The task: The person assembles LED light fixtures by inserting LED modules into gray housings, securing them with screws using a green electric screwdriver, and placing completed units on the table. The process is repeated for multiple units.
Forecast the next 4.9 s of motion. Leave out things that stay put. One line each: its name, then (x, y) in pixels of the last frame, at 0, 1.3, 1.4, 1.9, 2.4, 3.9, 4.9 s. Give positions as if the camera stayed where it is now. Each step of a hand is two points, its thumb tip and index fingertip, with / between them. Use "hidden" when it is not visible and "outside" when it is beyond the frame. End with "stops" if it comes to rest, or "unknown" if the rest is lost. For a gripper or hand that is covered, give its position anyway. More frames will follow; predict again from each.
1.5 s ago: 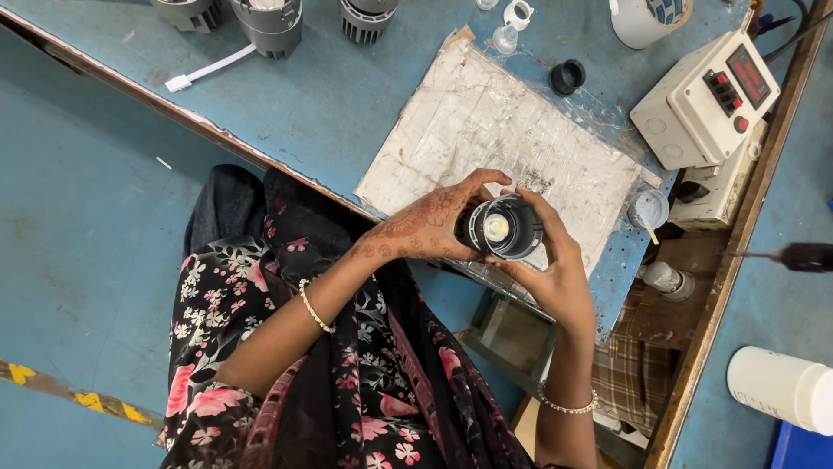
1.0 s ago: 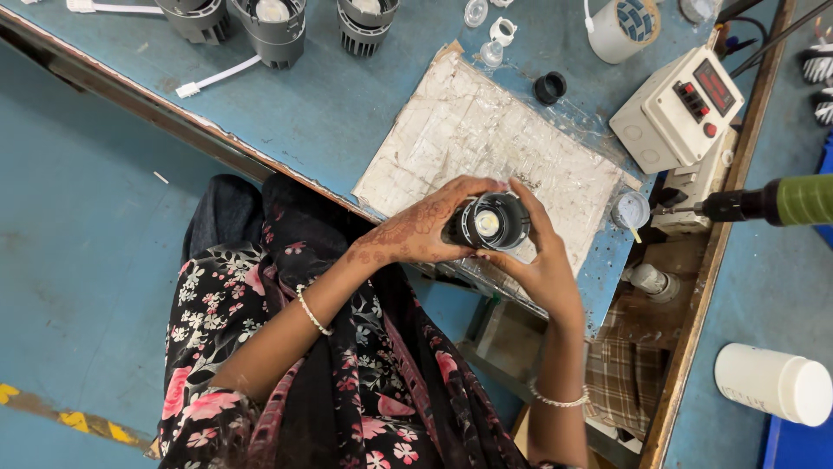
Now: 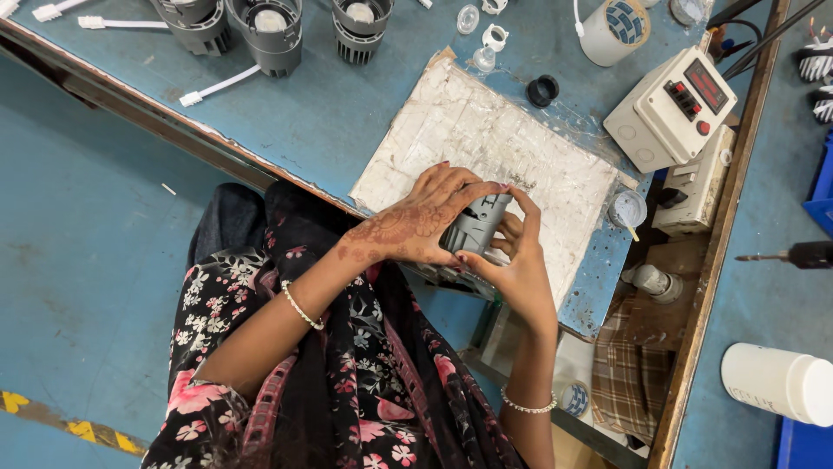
gray LED fixture housing: (476, 224) (459, 230) stops
left hand: (462, 276)/(502, 186) (472, 191)/(483, 187) (472, 189)/(483, 187) (471, 191)/(480, 184) stops
right hand: (458, 259)/(510, 187) (435, 249)/(483, 208) (436, 250)/(483, 208) (436, 249)/(484, 208) (436, 253)/(483, 210) (434, 249)/(479, 202) (432, 248)/(480, 202)

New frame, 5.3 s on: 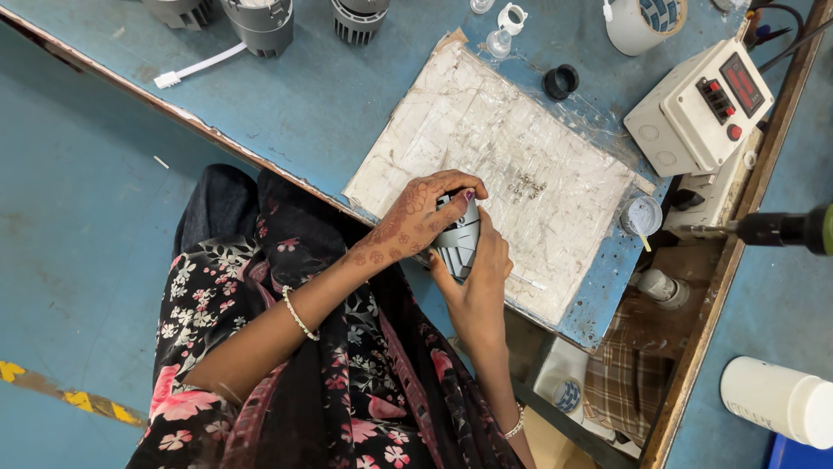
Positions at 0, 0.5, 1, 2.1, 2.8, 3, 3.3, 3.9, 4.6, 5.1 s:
right hand: (431, 258)/(482, 209) (432, 259)/(482, 209) (433, 258)/(481, 208) (521, 179)/(521, 171) (470, 231)/(472, 217) (467, 234)/(469, 220) (467, 239)/(467, 226) (464, 248)/(468, 224) (464, 251)/(468, 228) (780, 280)/(829, 282)

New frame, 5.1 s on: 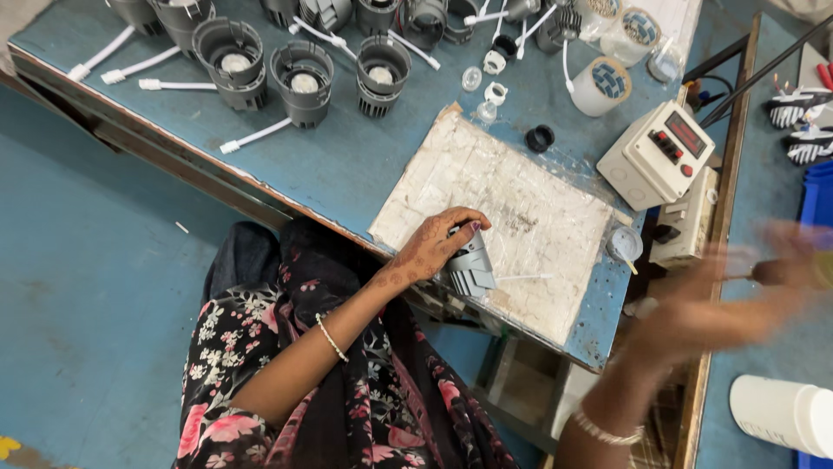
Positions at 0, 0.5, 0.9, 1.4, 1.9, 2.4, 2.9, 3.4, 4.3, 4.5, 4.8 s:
green electric screwdriver: (810, 271) (753, 204) (699, 233) (640, 208) (631, 205) (629, 202) (617, 196) (629, 235) (623, 221) (624, 221) (635, 230)
left hand: (475, 228)/(484, 226) (478, 230)/(487, 230) (477, 229)/(485, 229) (475, 228)/(485, 226) (476, 229)/(485, 226) (477, 228)/(486, 226) (476, 228)/(484, 226) (479, 232)/(488, 217) (494, 299)/(475, 222) stops
right hand: (720, 270)/(754, 267) outside (830, 257)/(722, 200) (710, 262)/(612, 202) (702, 265)/(610, 199) (681, 255)/(605, 195) (652, 233)/(597, 189) (652, 293)/(593, 217) (649, 272)/(591, 201) (655, 276)/(592, 207) (667, 286)/(597, 217)

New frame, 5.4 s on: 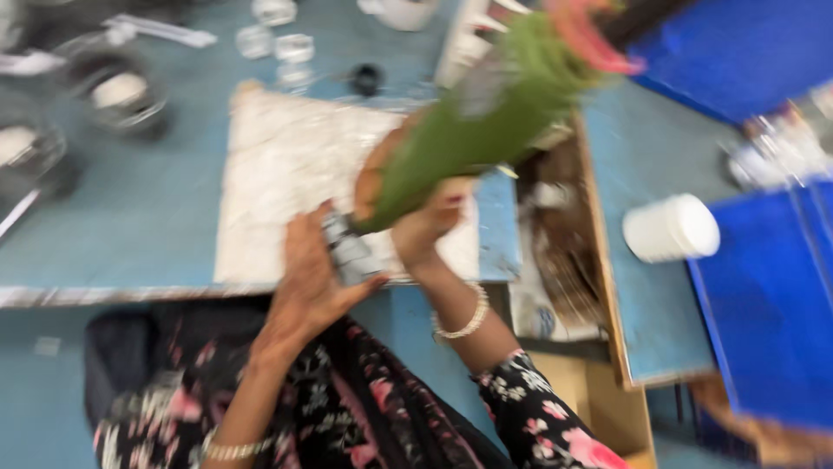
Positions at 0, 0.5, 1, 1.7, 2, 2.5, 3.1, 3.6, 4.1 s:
green electric screwdriver: (475, 117) (407, 104) (523, 80) (575, 88) (592, 94) (596, 81) (634, 103) stops
left hand: (386, 283)/(327, 203) (375, 283)/(328, 210) (377, 274)/(325, 190) (371, 280)/(320, 200) (369, 283)/(314, 202) (366, 284)/(312, 203) (365, 280)/(318, 200) (310, 215)/(320, 190) (315, 227)/(332, 195)
right hand: (465, 178)/(410, 128) (420, 203)/(359, 177) (521, 153)/(435, 109) (668, 111)/(567, 70) (719, 97)/(611, 48) (624, 144)/(627, 77) (461, 239)/(529, 165) (325, 283)/(362, 209) (330, 288)/(363, 222)

